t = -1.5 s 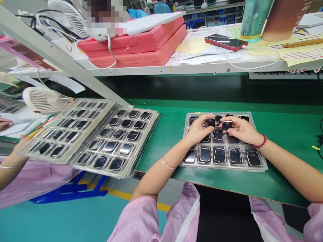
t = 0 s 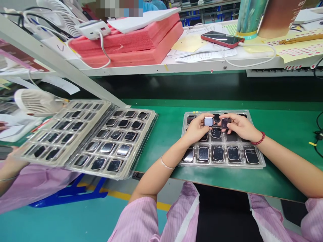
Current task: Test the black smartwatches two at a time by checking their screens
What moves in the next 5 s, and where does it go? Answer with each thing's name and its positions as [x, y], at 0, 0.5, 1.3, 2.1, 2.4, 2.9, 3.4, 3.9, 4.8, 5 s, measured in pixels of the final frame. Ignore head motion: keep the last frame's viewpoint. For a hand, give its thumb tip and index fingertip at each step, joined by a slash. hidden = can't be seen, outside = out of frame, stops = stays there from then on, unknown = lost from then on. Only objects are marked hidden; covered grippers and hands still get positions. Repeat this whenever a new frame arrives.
left hand: [210, 129]/[213, 117] [210, 129]/[214, 117] [212, 128]/[213, 116] [215, 123]/[213, 123] [214, 121]/[214, 121] [213, 128]/[214, 120] stops
right hand: [225, 126]/[218, 119] [226, 128]/[218, 116] [224, 129]/[218, 120] [223, 124]/[218, 124] [222, 128]/[219, 127] [225, 131]/[218, 124] [226, 131]/[217, 122] [224, 132]/[219, 126] [225, 132]/[220, 127] [223, 130]/[221, 129]

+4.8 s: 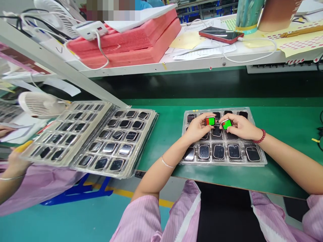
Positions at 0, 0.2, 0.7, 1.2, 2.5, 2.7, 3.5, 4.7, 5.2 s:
black smartwatch: [210, 121] [210, 121] [210, 122] [210, 122] [209, 118] [206, 112] [211, 121] stops
black smartwatch: [227, 124] [229, 125] [228, 125] [227, 124] [226, 118] [231, 112] [228, 121] stops
left hand: [213, 127]/[216, 116] [213, 126]/[216, 117] [211, 122]/[215, 116] [210, 128]/[216, 116] [215, 126]/[213, 111] [201, 107]/[214, 114] [215, 125]/[216, 116] [213, 128]/[217, 116] [213, 128]/[217, 116]
right hand: [225, 130]/[220, 125] [223, 128]/[221, 127] [225, 129]/[221, 126] [226, 129]/[220, 124] [223, 127]/[220, 111] [234, 106]/[221, 116] [224, 127]/[221, 118] [224, 127]/[221, 120] [224, 127]/[220, 121]

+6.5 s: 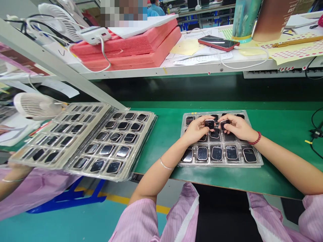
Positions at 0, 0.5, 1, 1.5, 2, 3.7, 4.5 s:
black smartwatch: [209, 124] [209, 124] [206, 118] [216, 238] [212, 119] [191, 132] [208, 121]
right hand: [223, 127]/[218, 123] [223, 130]/[220, 124] [224, 130]/[220, 124] [228, 115]/[218, 113] unknown

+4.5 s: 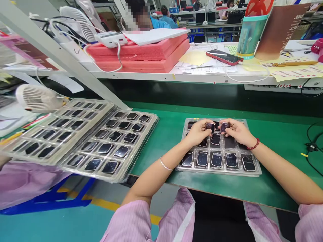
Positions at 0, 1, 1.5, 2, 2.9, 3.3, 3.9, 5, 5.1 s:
black smartwatch: [210, 128] [218, 127] [217, 127] [215, 126] [212, 124] [214, 126] [215, 126] [210, 127] [210, 127]
left hand: [211, 132]/[214, 125] [216, 132]/[219, 117] [217, 132]/[219, 119] [214, 130]/[217, 121] [212, 125]/[214, 116] [214, 128]/[214, 118] [214, 128]/[214, 121] [213, 133]/[214, 121] [213, 131]/[214, 121]

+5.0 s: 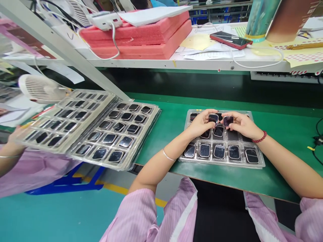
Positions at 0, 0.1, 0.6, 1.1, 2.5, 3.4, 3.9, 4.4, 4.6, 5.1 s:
black smartwatch: [213, 119] [213, 118] [234, 132] [234, 132] [234, 132] hidden hidden hidden hidden hidden
black smartwatch: [228, 121] [230, 120] [246, 134] [246, 136] hidden hidden hidden hidden hidden hidden
black smartwatch: [189, 151] [189, 151] [189, 151] [190, 149] [215, 120] [214, 124] [216, 125] [216, 128] [214, 123] [212, 123]
black smartwatch: [204, 150] [204, 150] [204, 150] [205, 150] [229, 121] [230, 126] [229, 126] [229, 126] stops
left hand: [216, 124]/[218, 112] [216, 122]/[218, 113] [232, 131]/[232, 128] [193, 150]/[192, 146] [216, 125]/[220, 116] [216, 125]/[219, 121] [214, 124]/[221, 120] [217, 124]/[221, 122] [217, 126]/[218, 119] [214, 127]/[217, 119]
right hand: [226, 126]/[222, 117] [227, 123]/[225, 117] [247, 134]/[245, 131] [207, 151]/[209, 150] [227, 125]/[223, 115] [224, 125]/[223, 122] unknown

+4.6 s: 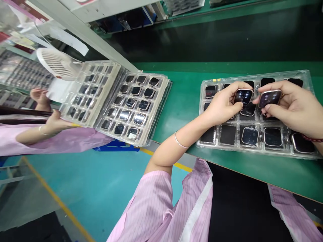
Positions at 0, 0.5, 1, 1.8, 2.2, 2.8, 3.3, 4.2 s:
black smartwatch: [270, 99] [265, 101] [269, 102] [271, 99] [272, 105] [270, 105] [267, 99] [267, 98]
left hand: [249, 103]/[253, 91] [244, 104]/[250, 91] [248, 89]/[251, 92] [248, 104]/[254, 91] [249, 103]/[255, 98] [251, 103]/[255, 99] [248, 103]/[252, 92] [247, 106]/[251, 85]
right hand: [259, 108]/[256, 91] [263, 107]/[256, 94] [272, 94]/[259, 97] [267, 104]/[261, 93] [269, 100]/[258, 99] [266, 100]/[256, 99] [266, 106]/[256, 91] [266, 109]/[257, 90]

